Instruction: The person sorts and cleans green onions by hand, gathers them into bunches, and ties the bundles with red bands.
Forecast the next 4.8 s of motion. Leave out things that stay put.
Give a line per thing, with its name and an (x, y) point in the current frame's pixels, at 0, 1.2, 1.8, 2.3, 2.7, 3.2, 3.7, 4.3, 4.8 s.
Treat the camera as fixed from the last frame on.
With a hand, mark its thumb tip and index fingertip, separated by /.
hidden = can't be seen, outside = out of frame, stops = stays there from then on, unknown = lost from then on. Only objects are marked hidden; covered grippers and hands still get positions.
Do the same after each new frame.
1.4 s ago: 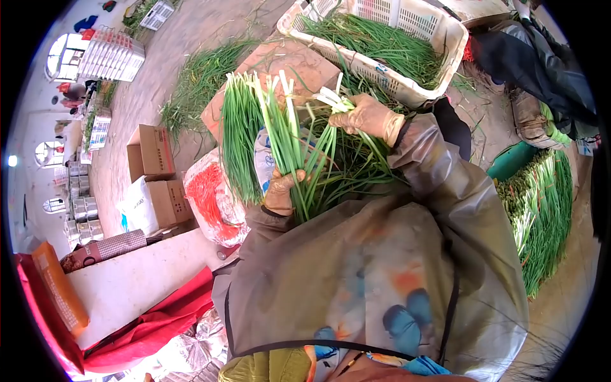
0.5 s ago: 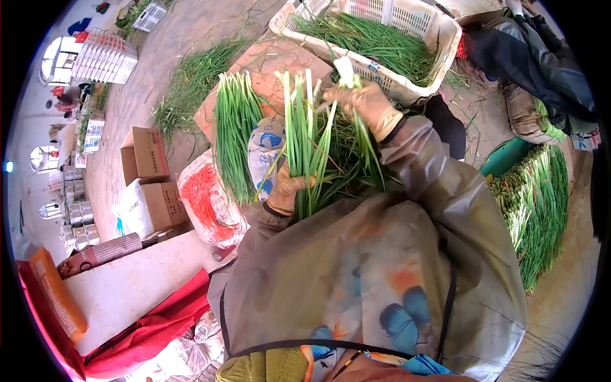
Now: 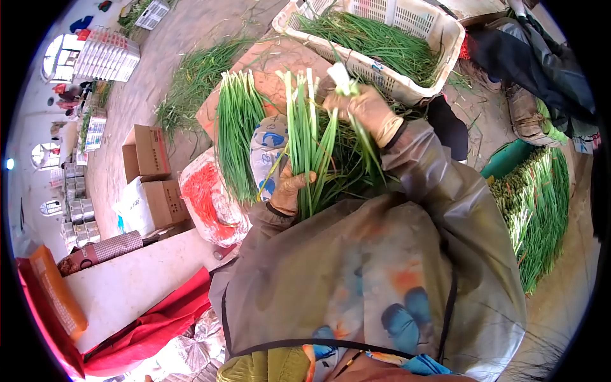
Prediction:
bunch of green onions: (305, 141) (280, 141) (275, 142) (280, 124) (287, 141) (272, 153) (274, 150) (282, 114) (265, 110)
bunch of green onions: (361, 129) (378, 127) (355, 141) (374, 122) (359, 136) (387, 121) (355, 129) (342, 148) (365, 126)
left hand: (313, 177)/(314, 152) (292, 174)/(297, 160) (286, 162)/(284, 131) (279, 152)/(299, 128) (289, 163)/(303, 147) (272, 171)/(288, 165) (286, 169)/(294, 152) (302, 130)/(297, 109) (269, 126)/(275, 117)
right hand: (329, 102)/(329, 99) (350, 85)/(352, 82) (319, 121)/(321, 123) (359, 78)/(355, 76) (329, 112)/(329, 107) (372, 64)/(371, 60) (334, 86)/(330, 85) (308, 123)/(307, 112) (357, 97)/(349, 89)

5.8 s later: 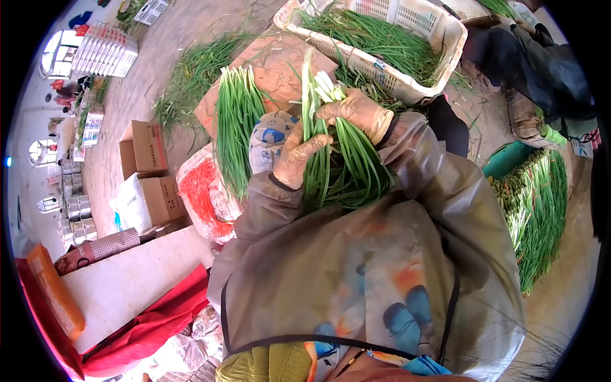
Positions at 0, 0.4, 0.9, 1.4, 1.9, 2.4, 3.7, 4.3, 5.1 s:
bunch of green onions: (314, 134) (310, 137) (268, 134) (297, 127) (316, 124) (310, 127) hidden hidden hidden
bunch of green onions: (353, 143) (353, 145) (353, 147) (379, 132) (354, 133) (376, 134) (351, 149) (375, 119) (402, 19)
left hand: (324, 137)/(322, 118) (319, 132)/(319, 119) (269, 123)/(274, 124) (303, 130)/(302, 116) (320, 135)/(315, 121) (317, 136)/(313, 128) (327, 129)/(326, 125) (349, 134)/(351, 123) (282, 170)/(294, 152)
right hand: (318, 112)/(319, 106) (317, 116)/(317, 110) (331, 120)/(331, 116) (358, 97)/(351, 91) (329, 94)/(331, 93) (355, 101)/(350, 99) (332, 119)/(333, 107) (355, 70)/(356, 60) outside

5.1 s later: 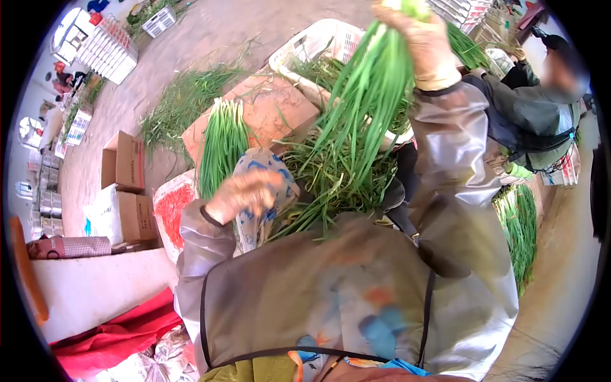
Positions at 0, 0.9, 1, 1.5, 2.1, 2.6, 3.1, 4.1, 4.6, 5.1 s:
bunch of green onions: (377, 76) (293, 178) (248, 160) (158, 193) (210, 159) (226, 150) (234, 143) (229, 137) stops
left hand: (265, 194)/(276, 181) (296, 152)/(303, 132) (217, 139)/(223, 111) (89, 220)/(73, 202) (189, 130)/(201, 123) (213, 137)/(211, 135) (234, 140)/(209, 140) (236, 160)/(210, 141) stops
right hand: (385, 8)/(385, 6) (285, 79)/(271, 76) (330, 57)/(317, 50) (287, 77)/(280, 74) (201, 172)/(205, 163) (219, 146)/(238, 134) (263, 132)/(263, 134) (356, 95)/(362, 92) (347, 100)/(353, 100) (368, 114)/(364, 105)

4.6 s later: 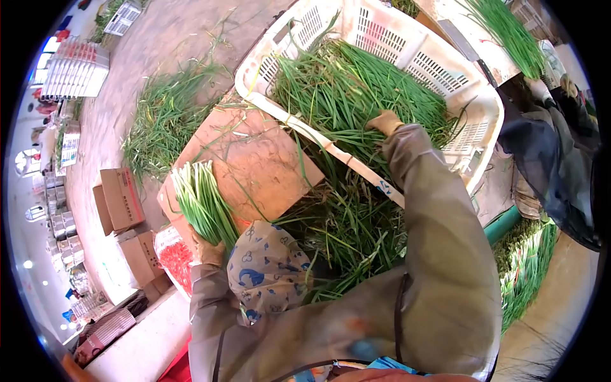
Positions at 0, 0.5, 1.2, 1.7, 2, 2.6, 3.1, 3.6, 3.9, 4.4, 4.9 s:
bunch of green onions: (207, 210) (207, 211) (208, 212) (208, 212) (208, 229) hidden hidden hidden hidden hidden hidden
bunch of green onions with dry leaves: hidden hidden (353, 106) (385, 120) (465, 136) (326, 279) (246, 253) (292, 267) outside (316, 375) (307, 359)
left hand: (221, 239)/(186, 225) (224, 238)/(187, 224) (224, 240)/(186, 225) (224, 240)/(187, 225) (207, 254)/(185, 232) (361, 306)/(366, 295) (208, 256)/(235, 213) (277, 255)/(288, 247) outside outside/(323, 363) (292, 376)/(311, 356)
right hand: (366, 125)/(373, 121) (395, 151)/(390, 136) (315, 116)/(322, 90) (362, 81)/(361, 59) (479, 76)/(481, 53) (331, 321)/(377, 264) (290, 266)/(243, 245) (353, 356)/(350, 343) outside (356, 337)/(337, 324) outside/(339, 356)

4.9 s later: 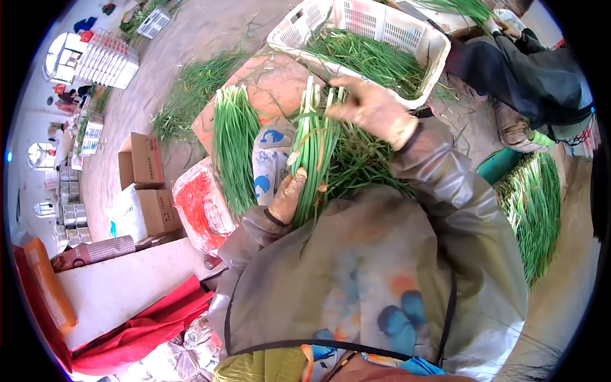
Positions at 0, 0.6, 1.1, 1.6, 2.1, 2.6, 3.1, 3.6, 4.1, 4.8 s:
bunch of green onions with dry leaves: (315, 153) (315, 158) (295, 158) (302, 153) (302, 159) (306, 157) (300, 163) (296, 161) (264, 167) (293, 143)
small bunch of green onions: hidden hidden hidden hidden hidden hidden hidden hidden (356, 126) (326, 149)
left hand: (299, 172)/(320, 176) (289, 174)/(320, 169) (271, 178)/(297, 164) (303, 178)/(306, 164) (294, 176)/(305, 164) (301, 180)/(311, 166) (300, 198)/(308, 180) (295, 194)/(306, 182) (264, 196)/(282, 178) (305, 163)/(304, 146)
right hand: (331, 114)/(337, 86) (435, 46)/(426, 43) (417, 107)/(425, 98) (315, 124)/(313, 117) (334, 131)/(323, 112) (339, 116)/(336, 116) (354, 139)/(350, 141) (391, 92)/(396, 87) (368, 72)/(374, 69) (311, 140)/(310, 126)

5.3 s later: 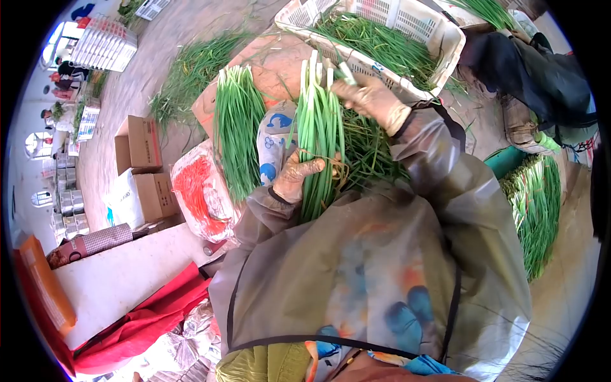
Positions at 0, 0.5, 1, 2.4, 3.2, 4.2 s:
bunch of green onions with dry leaves: (320, 134) (300, 143) (295, 145) (294, 133) (299, 140) (307, 140)
small bunch of green onions: (368, 110) (372, 138) (373, 120) (373, 125) (370, 120) (376, 135)
left hand: (324, 163)/(330, 149) (307, 170)/(313, 153) (305, 164)/(308, 149) (301, 158)/(307, 136) (306, 166)/(309, 135) (306, 165)/(309, 151)
right hand: (334, 87)/(333, 88) (367, 90)/(366, 96) (347, 115)/(347, 101) (376, 77)/(367, 70) (354, 60)/(349, 64) (350, 110)/(348, 113)

